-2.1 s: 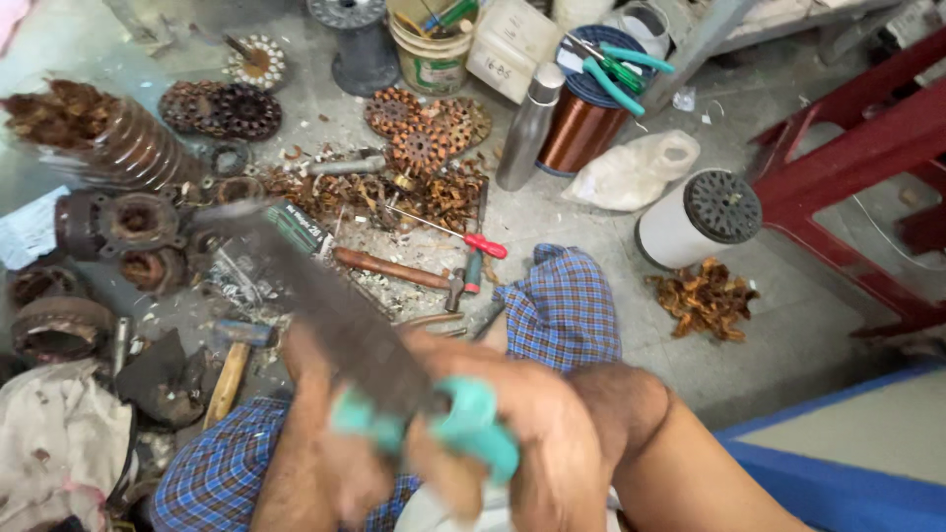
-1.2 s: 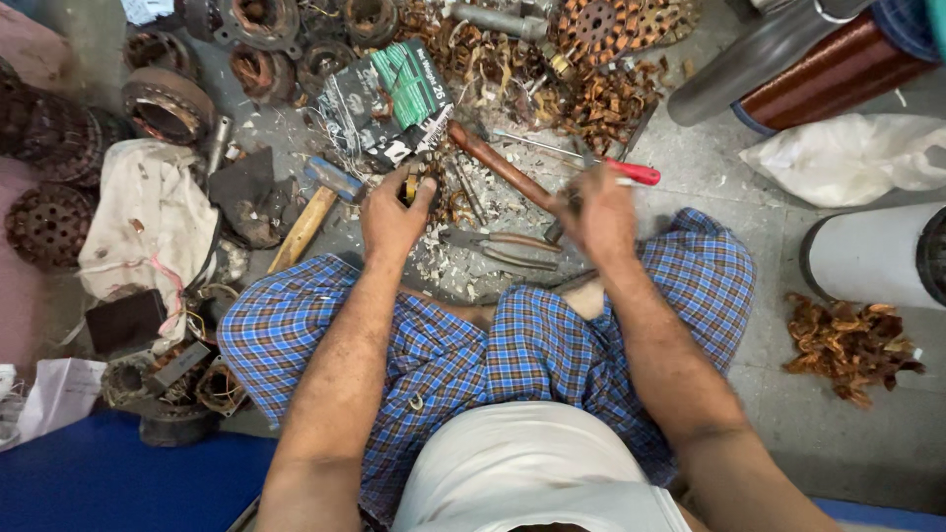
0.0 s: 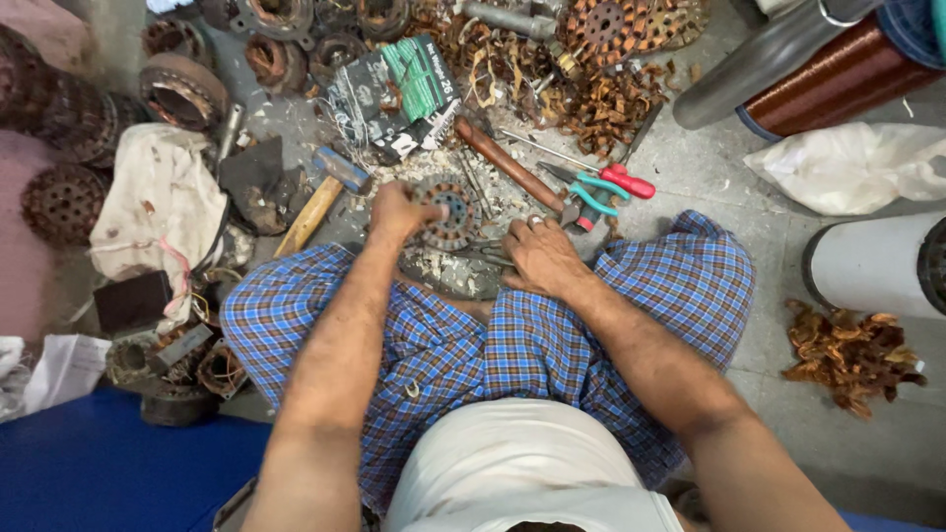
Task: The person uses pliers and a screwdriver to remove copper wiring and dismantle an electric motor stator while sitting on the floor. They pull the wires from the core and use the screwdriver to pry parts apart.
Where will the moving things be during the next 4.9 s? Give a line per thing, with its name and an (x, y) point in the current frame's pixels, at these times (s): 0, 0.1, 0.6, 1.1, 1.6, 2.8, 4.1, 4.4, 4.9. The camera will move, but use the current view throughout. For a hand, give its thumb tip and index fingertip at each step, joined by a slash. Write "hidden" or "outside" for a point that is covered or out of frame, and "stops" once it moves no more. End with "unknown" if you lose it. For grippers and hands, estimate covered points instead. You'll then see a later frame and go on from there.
small round motor stator: (445, 213) (442, 205) (429, 178) (436, 179) (440, 177) (442, 181) stops
rusty long-nose pliers: (492, 254) (489, 249) (481, 211) (479, 210) (474, 218) (485, 212) (494, 221) stops
left hand: (447, 213)/(415, 188) (440, 201)/(412, 179) (437, 193)/(423, 163) (441, 193)/(435, 166) (441, 193)/(439, 166) (443, 200)/(434, 172) (447, 204)/(437, 170) stops
right hand: (509, 282)/(511, 244) (507, 275)/(515, 240) (487, 239)/(498, 250) (479, 238)/(495, 243) (461, 258)/(482, 240) (485, 237)/(505, 246) (495, 239)/(502, 243) (490, 238)/(508, 248) (490, 240)/(512, 246)

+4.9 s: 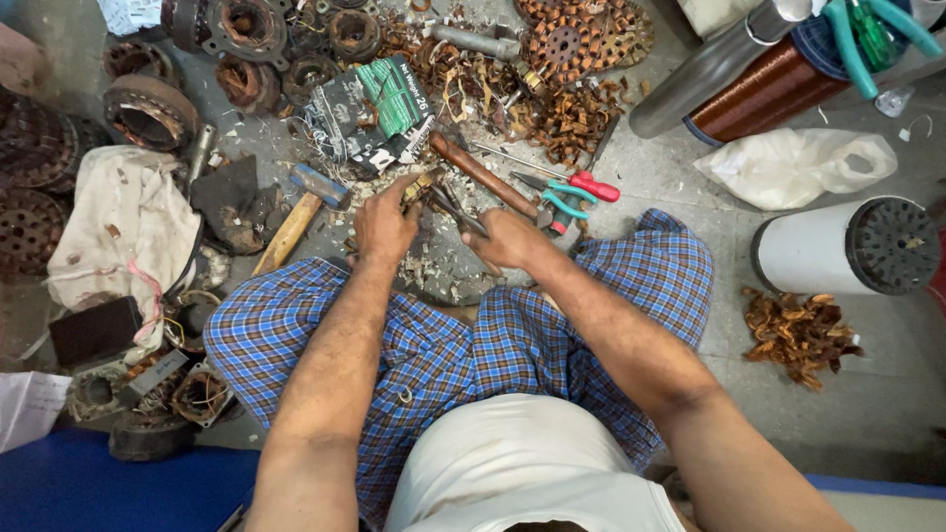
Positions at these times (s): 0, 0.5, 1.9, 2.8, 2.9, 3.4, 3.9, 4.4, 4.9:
right hand: (463, 241)/(483, 247) (468, 241)/(476, 245) (467, 249)/(471, 243) (448, 251)/(471, 242) (447, 247)/(470, 240) (465, 241)/(474, 244) (455, 238)/(469, 232) (455, 243)/(480, 234) (471, 244)/(475, 240)

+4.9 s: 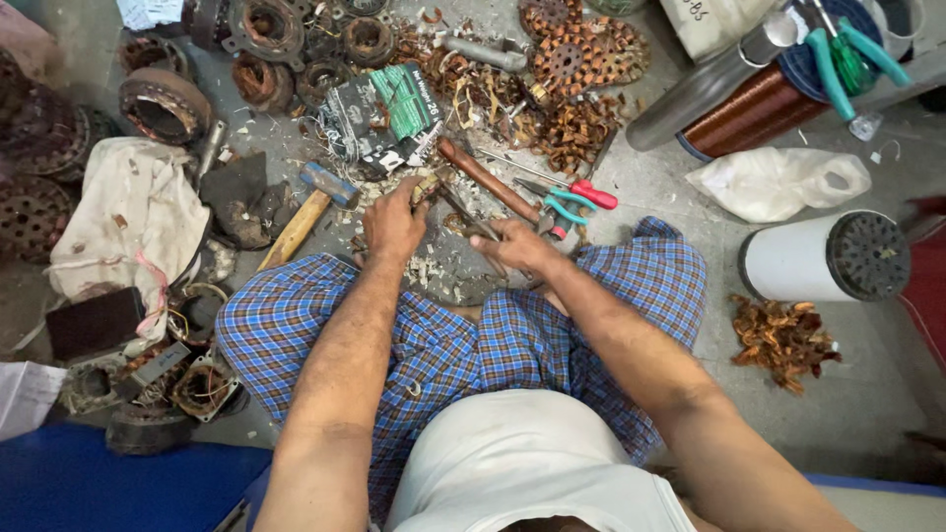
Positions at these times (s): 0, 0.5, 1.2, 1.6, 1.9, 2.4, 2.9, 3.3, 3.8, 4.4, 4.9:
right hand: (473, 246)/(475, 244) (475, 251)/(477, 242) (452, 260)/(463, 250) (452, 254)/(474, 242) (465, 245)/(477, 256) (479, 253)/(484, 254) (471, 256)/(478, 261) (454, 259)/(468, 228) (453, 257)/(473, 239) (474, 258)/(472, 253) (462, 246)/(471, 241)

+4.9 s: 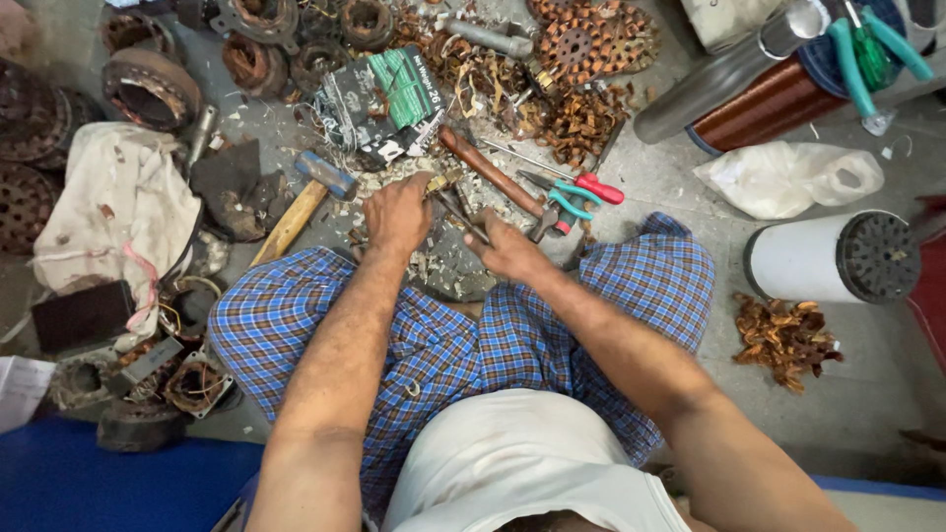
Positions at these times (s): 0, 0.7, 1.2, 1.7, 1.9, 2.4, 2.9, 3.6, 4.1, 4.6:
right hand: (464, 235)/(473, 230) (465, 235)/(490, 225) (478, 241)/(479, 234) (467, 238)/(486, 224) (460, 244)/(484, 241) (472, 237)/(484, 241) (483, 246)/(479, 235) (470, 251)/(486, 231) (470, 236)/(493, 225) (483, 248)/(487, 252)

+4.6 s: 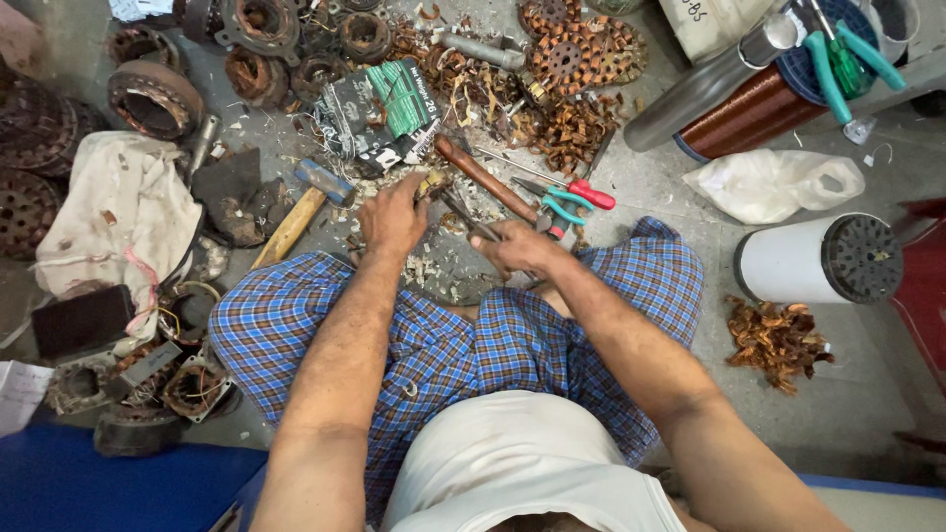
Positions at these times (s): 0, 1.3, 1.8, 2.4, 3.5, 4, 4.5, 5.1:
right hand: (474, 245)/(478, 250) (463, 243)/(470, 250) (448, 244)/(472, 239) (483, 250)/(475, 239) (476, 251)/(468, 236) (460, 248)/(489, 251) (482, 251)/(483, 245) (480, 244)/(489, 239)

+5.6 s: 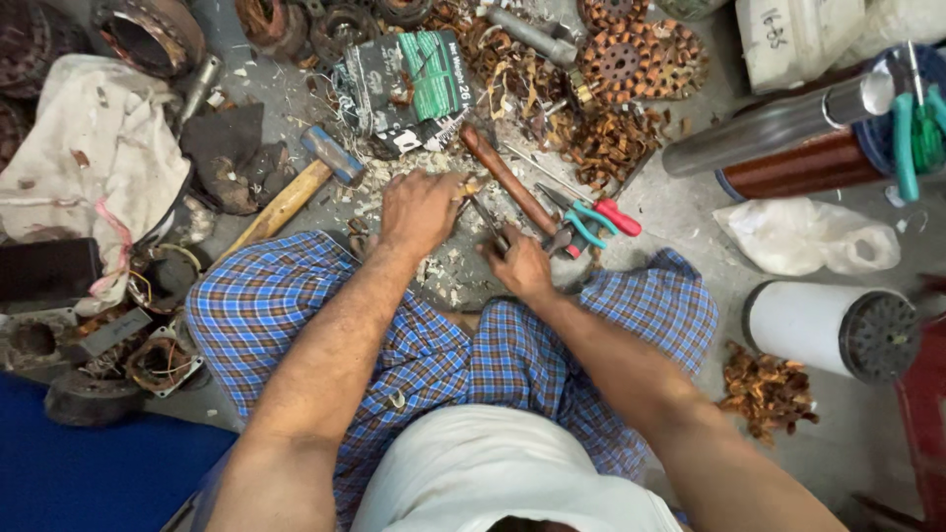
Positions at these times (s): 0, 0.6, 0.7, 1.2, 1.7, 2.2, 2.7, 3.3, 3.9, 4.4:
small round motor stator: (466, 189) (443, 172) (440, 170) (436, 172) (437, 180) (436, 177) (437, 177) (437, 180) (426, 202) (447, 170)
rusty long-nose pliers: (491, 226) (515, 257) (522, 270) (549, 280) stops
red-handled screwdriver: (584, 195) (584, 195) (584, 195) (574, 194) (563, 218) (539, 207) (513, 173) (493, 160) (473, 243) (574, 217)
left hand: (451, 201)/(459, 173) (443, 194)/(440, 160) (447, 189)/(433, 158) (424, 163)/(426, 155) (444, 160)/(430, 156) (448, 163)/(438, 159) (451, 166)/(439, 160) (450, 169)/(437, 163) (439, 145)/(426, 141) (433, 141)/(430, 141)
right hand: (476, 248)/(498, 238) (503, 276)/(506, 268) (513, 292)/(517, 273) (589, 224)/(593, 207) (592, 244)/(599, 227) (574, 220)/(578, 211) (554, 187)/(548, 184) (510, 154)/(529, 170) (491, 269)/(491, 263) (590, 252)/(592, 230)

